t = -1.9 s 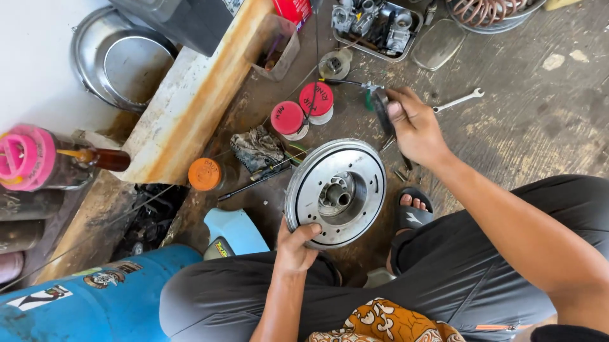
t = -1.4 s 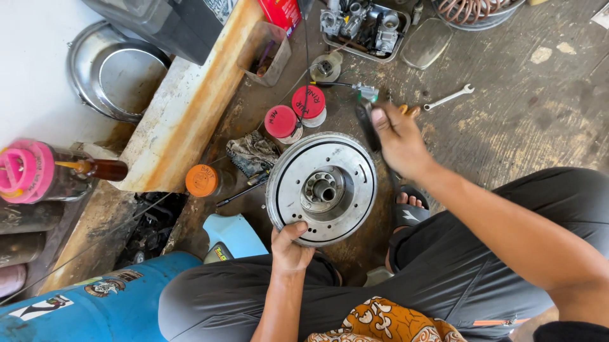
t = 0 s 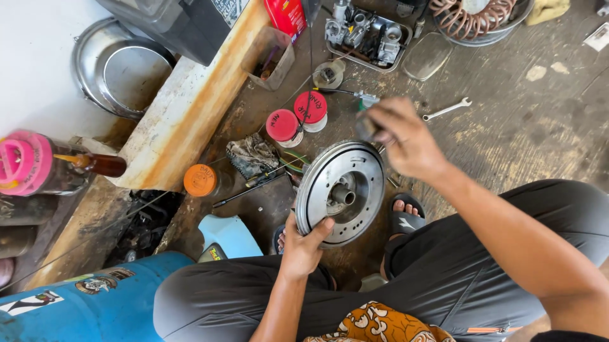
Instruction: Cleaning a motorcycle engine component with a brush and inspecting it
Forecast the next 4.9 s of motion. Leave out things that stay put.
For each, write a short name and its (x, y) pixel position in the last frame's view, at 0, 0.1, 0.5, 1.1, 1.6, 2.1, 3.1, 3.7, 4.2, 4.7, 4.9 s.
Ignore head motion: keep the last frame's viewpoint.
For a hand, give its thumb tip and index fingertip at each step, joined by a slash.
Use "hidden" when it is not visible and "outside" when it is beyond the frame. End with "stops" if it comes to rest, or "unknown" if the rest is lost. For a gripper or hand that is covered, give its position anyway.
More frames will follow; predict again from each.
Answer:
round silver metal flywheel: (341, 194) (343, 195) (341, 209) (334, 201) (332, 204) (329, 199) (331, 207) (332, 208) (323, 196) (331, 190) (345, 205)
wooden-handled wire brush: (367, 128) (355, 135) (365, 138) (345, 154) (355, 145) (348, 145) (358, 140) (349, 136) (370, 141) (365, 134) (354, 139)
left hand: (334, 221)/(317, 193) (344, 223)/(320, 189) (337, 226)/(321, 195) (328, 229)/(312, 194) (333, 228)/(313, 197) (331, 225)/(306, 193) (332, 225)/(310, 193) (330, 220)/(314, 193) (300, 224)/(295, 198) (306, 211)/(307, 201) (320, 215)/(300, 195)
right hand: (373, 135)/(359, 119) (365, 144)/(346, 122) (344, 160)/(322, 156) (345, 153)/(332, 137) (334, 169)/(320, 145) (355, 153)/(339, 134) (338, 177)/(318, 153) (328, 188)/(302, 169) (376, 124)/(365, 132) (365, 129)/(357, 138) (355, 135)/(351, 145)

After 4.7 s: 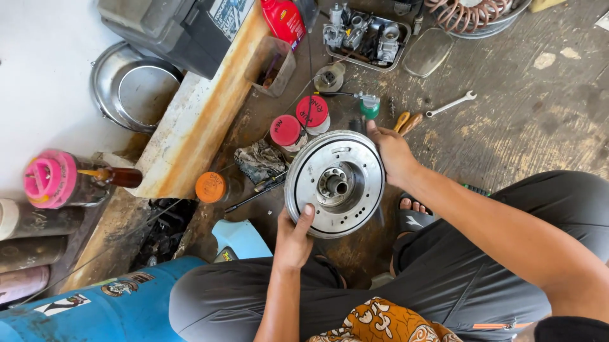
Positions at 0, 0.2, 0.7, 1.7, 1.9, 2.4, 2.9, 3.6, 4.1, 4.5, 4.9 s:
round silver metal flywheel: (335, 184) (351, 198) (345, 193) (341, 205) (337, 195) (337, 200) (331, 193) (295, 183) (298, 178) (337, 179) (346, 176)
wooden-handled wire brush: (367, 128) (357, 134) (358, 119) (350, 140) (354, 142) (344, 149) (374, 127) (356, 164) (362, 167) stops
left hand: (309, 204)/(311, 195) (324, 208)/(306, 191) (340, 213)/(325, 189) (343, 218)/(321, 190) (337, 215)/(316, 189) (337, 224)/(320, 196) (323, 221)/(312, 204) (289, 208)/(276, 188) (291, 199)/(281, 178) (314, 192)/(309, 177) (320, 189)/(307, 174)
right hand: (367, 122)/(360, 133) (358, 129)/(355, 140) (372, 125)/(353, 104) (331, 183)/(311, 164) (354, 160)/(334, 138) (350, 157)/(334, 139) (371, 129)/(362, 119) (359, 159)/(360, 163) (359, 123)/(359, 133) (362, 155)/(360, 154) (375, 149)/(376, 151)

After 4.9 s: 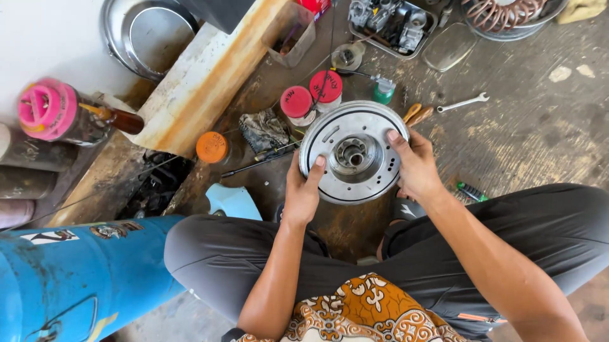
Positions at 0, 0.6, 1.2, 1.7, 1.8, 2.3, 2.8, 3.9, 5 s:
round silver metal flywheel: (354, 152) (353, 154) (349, 152) (347, 151) (346, 151) (347, 151) (348, 152) (423, 76) (342, 171)
left hand: (328, 159)/(313, 146) (322, 160)/(311, 141) (316, 157)/(304, 141) (316, 153)/(302, 140) (318, 157)/(303, 141) (317, 158)/(305, 143) (321, 161)/(304, 144) (203, 101)/(246, 113) (211, 101)/(227, 95)
right hand: (387, 129)/(387, 132) (383, 130)/(385, 136) (376, 128)/(379, 133) (372, 129)/(377, 134) (373, 131)/(378, 137) (377, 129)/(384, 142) (363, 135)/(373, 129) (453, 80)/(456, 79) (347, 157)/(358, 152)

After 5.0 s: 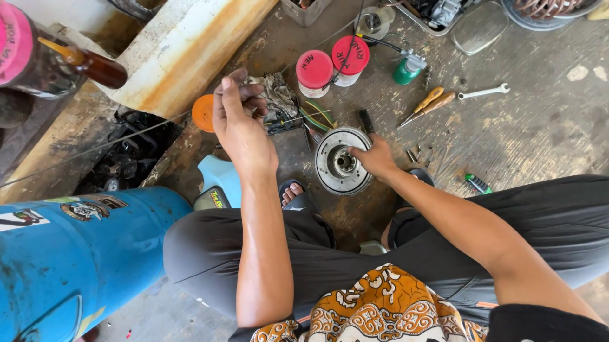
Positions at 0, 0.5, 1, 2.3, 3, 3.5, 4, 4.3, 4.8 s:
round silver metal flywheel: (344, 161) (340, 164) (347, 127) (329, 119) (325, 166) (319, 151) (337, 154) (333, 155) (342, 163)
wooden-handled wire brush: (366, 123) (366, 123) (366, 123) (409, 55) (347, 59) (342, 156) (354, 136) (348, 133) (368, 119)
left hand: (225, 81)/(243, 73) (242, 81)/(261, 71) (364, 165)/(341, 131) (302, 125)/(302, 114) (263, 121)/(301, 108) (270, 136)/(296, 125) (258, 145)/(285, 133) stops
right hand: (353, 147)/(363, 142) (346, 155)/(352, 144) (359, 112)/(366, 105) (377, 90)/(377, 87) (368, 126)/(380, 108) (373, 199)/(359, 161) (371, 144)/(365, 129) (365, 144)/(361, 134) (383, 138)/(383, 120)

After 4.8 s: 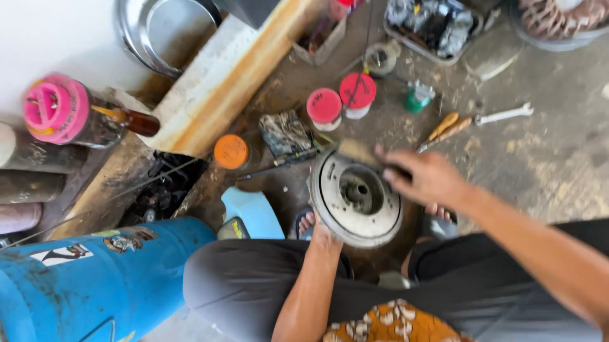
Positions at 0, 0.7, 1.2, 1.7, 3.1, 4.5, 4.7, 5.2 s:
round silver metal flywheel: (356, 195) (355, 194) (350, 193) (348, 200) hidden (364, 206) (364, 209) (360, 202)
wooden-handled wire brush: (371, 160) (374, 150) (363, 165) (355, 178) (369, 151) (357, 189) (357, 182) (368, 193)
right hand: (387, 177)/(386, 160) (391, 161)/(383, 149) (380, 180)/(376, 166) (374, 192)/(368, 178) (379, 172)/(377, 145) (380, 184)/(371, 184) (378, 185)/(373, 181) (382, 194)/(363, 193)

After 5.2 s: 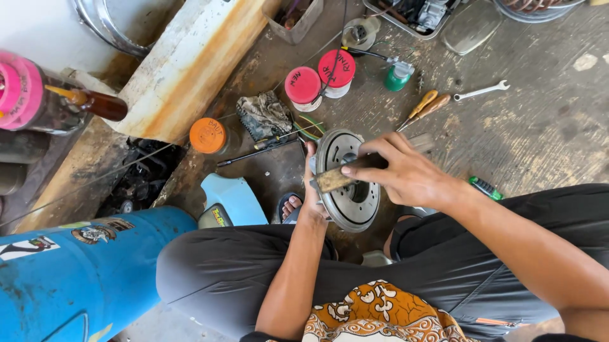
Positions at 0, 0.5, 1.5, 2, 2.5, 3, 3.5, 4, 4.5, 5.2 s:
round silver metal flywheel: (346, 181) (344, 186) (343, 181) (342, 180) (345, 182) (347, 188) (334, 173) (335, 180) stops
wooden-handled wire brush: (354, 171) (343, 152) (347, 160) (350, 141) (378, 108) (381, 123) (342, 148) (340, 151) (344, 149) (349, 137)
left hand: (308, 146)/(351, 145) (307, 145)/(341, 145) (288, 161)/(318, 158) (285, 165)/(316, 162) (291, 164)/(326, 161) (303, 162)/(342, 160) (293, 154)/(333, 147) (295, 154)/(334, 148) (298, 152)/(337, 148) (301, 152)/(338, 149)
right hand: (368, 172)/(349, 172) (361, 161)/(350, 162) (367, 169)/(359, 165) (364, 163)/(359, 156) (393, 126)/(384, 104) (387, 132)/(381, 112) (358, 153)/(349, 137) (354, 153)/(352, 147) (363, 144)/(347, 132) (361, 150)/(352, 128)

